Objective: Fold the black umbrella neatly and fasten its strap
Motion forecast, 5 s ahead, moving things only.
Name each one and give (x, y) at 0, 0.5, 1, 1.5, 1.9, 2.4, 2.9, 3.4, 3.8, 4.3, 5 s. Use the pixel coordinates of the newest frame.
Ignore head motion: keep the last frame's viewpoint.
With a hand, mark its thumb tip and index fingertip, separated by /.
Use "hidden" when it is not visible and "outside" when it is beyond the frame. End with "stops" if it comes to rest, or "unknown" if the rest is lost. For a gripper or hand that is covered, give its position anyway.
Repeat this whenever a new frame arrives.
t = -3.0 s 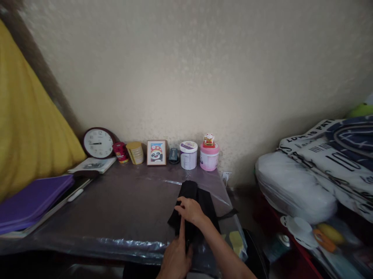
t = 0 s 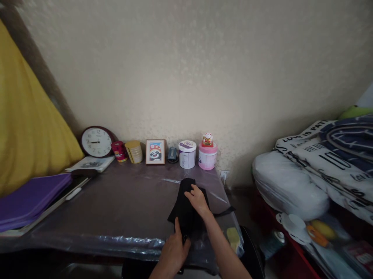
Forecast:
left hand: (185, 238)/(176, 218) (185, 238)/(175, 219) (186, 236)/(176, 217) (188, 235)/(178, 212) (186, 235)/(176, 214) (186, 235)/(176, 215) (186, 231)/(176, 214) (185, 230)/(178, 214) (182, 228)/(177, 213) (182, 232)/(173, 214) (181, 232)/(171, 217)
right hand: (187, 192)/(190, 184) (182, 196)/(184, 190) (179, 192)/(182, 194) (177, 199)/(178, 194) (185, 212)/(179, 207) (189, 183)/(186, 179) (209, 195)/(205, 196) (204, 194)/(202, 200) (206, 193)/(203, 194) (187, 186)/(188, 183) (176, 197)/(177, 186)

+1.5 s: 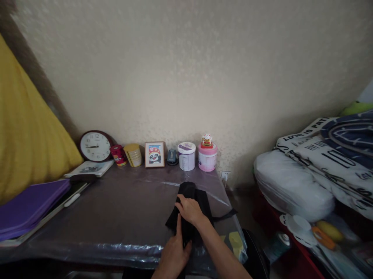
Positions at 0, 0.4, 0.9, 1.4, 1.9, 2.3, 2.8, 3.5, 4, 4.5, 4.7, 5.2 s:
left hand: (188, 241)/(178, 216) (187, 241)/(176, 218) (187, 240)/(176, 220) (186, 237)/(176, 218) (185, 235)/(178, 218) (182, 234)/(177, 218) (182, 237)/(173, 219) (181, 238)/(171, 222) (182, 240)/(176, 217) (182, 239)/(173, 217) stops
right hand: (177, 203)/(178, 197) (185, 217)/(179, 212) (189, 185)/(186, 182) (209, 198)/(206, 199) (205, 197)/(203, 203) (206, 195)/(204, 196) (187, 189)/(188, 186) (176, 201)/(177, 190) (176, 210)/(171, 209) (181, 198)/(176, 195) (188, 186)/(186, 182) (204, 197)/(201, 197)

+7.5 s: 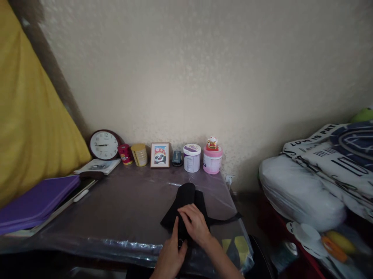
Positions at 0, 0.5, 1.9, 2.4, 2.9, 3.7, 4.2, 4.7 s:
black folding umbrella: (185, 215) (185, 214) (189, 214) (189, 214) (194, 215) (201, 215) (205, 188) (204, 195)
right hand: (182, 212)/(177, 212) (186, 190)/(182, 187) (187, 200)/(197, 193) (187, 200)/(197, 193) (193, 198)/(202, 193) (207, 198)/(205, 194) (208, 180)/(211, 180) (207, 183)/(208, 183)

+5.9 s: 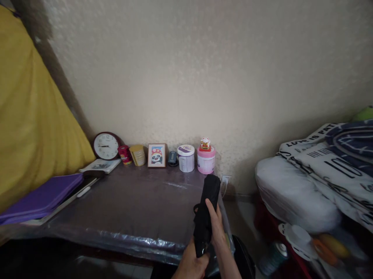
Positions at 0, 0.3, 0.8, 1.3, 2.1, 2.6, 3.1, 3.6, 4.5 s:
black folding umbrella: (205, 216) (206, 215) (203, 217) (202, 219) (200, 220) (199, 222) (192, 217) stops
right hand: (208, 201)/(206, 198) (210, 201)/(210, 196) (205, 201)/(208, 196) (203, 203)/(208, 196) (202, 205)/(202, 202) (199, 205)/(202, 201) (195, 207)/(201, 196) (197, 210)/(196, 211) (192, 209)/(192, 213)

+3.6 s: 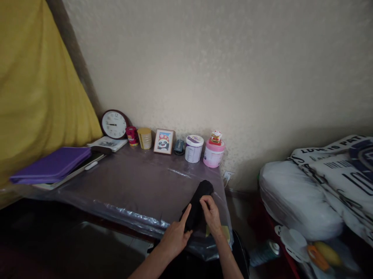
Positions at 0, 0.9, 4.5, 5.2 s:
left hand: (190, 231)/(188, 206) (189, 232)/(189, 207) (158, 245)/(161, 234) (184, 229)/(184, 203)
right hand: (203, 201)/(201, 202) (198, 199)/(197, 203) (212, 252)/(209, 260) (191, 199)/(186, 195)

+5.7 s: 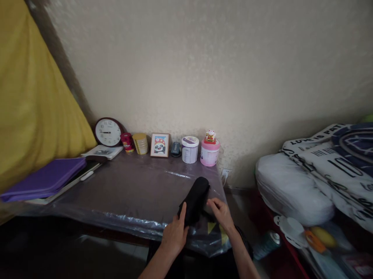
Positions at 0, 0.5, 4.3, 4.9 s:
left hand: (185, 227)/(184, 204) (180, 216)/(175, 204) (183, 227)/(179, 205) (177, 227)/(183, 207)
right hand: (209, 200)/(207, 206) (214, 204)/(210, 202) (193, 185)/(186, 183) (187, 183)/(184, 184)

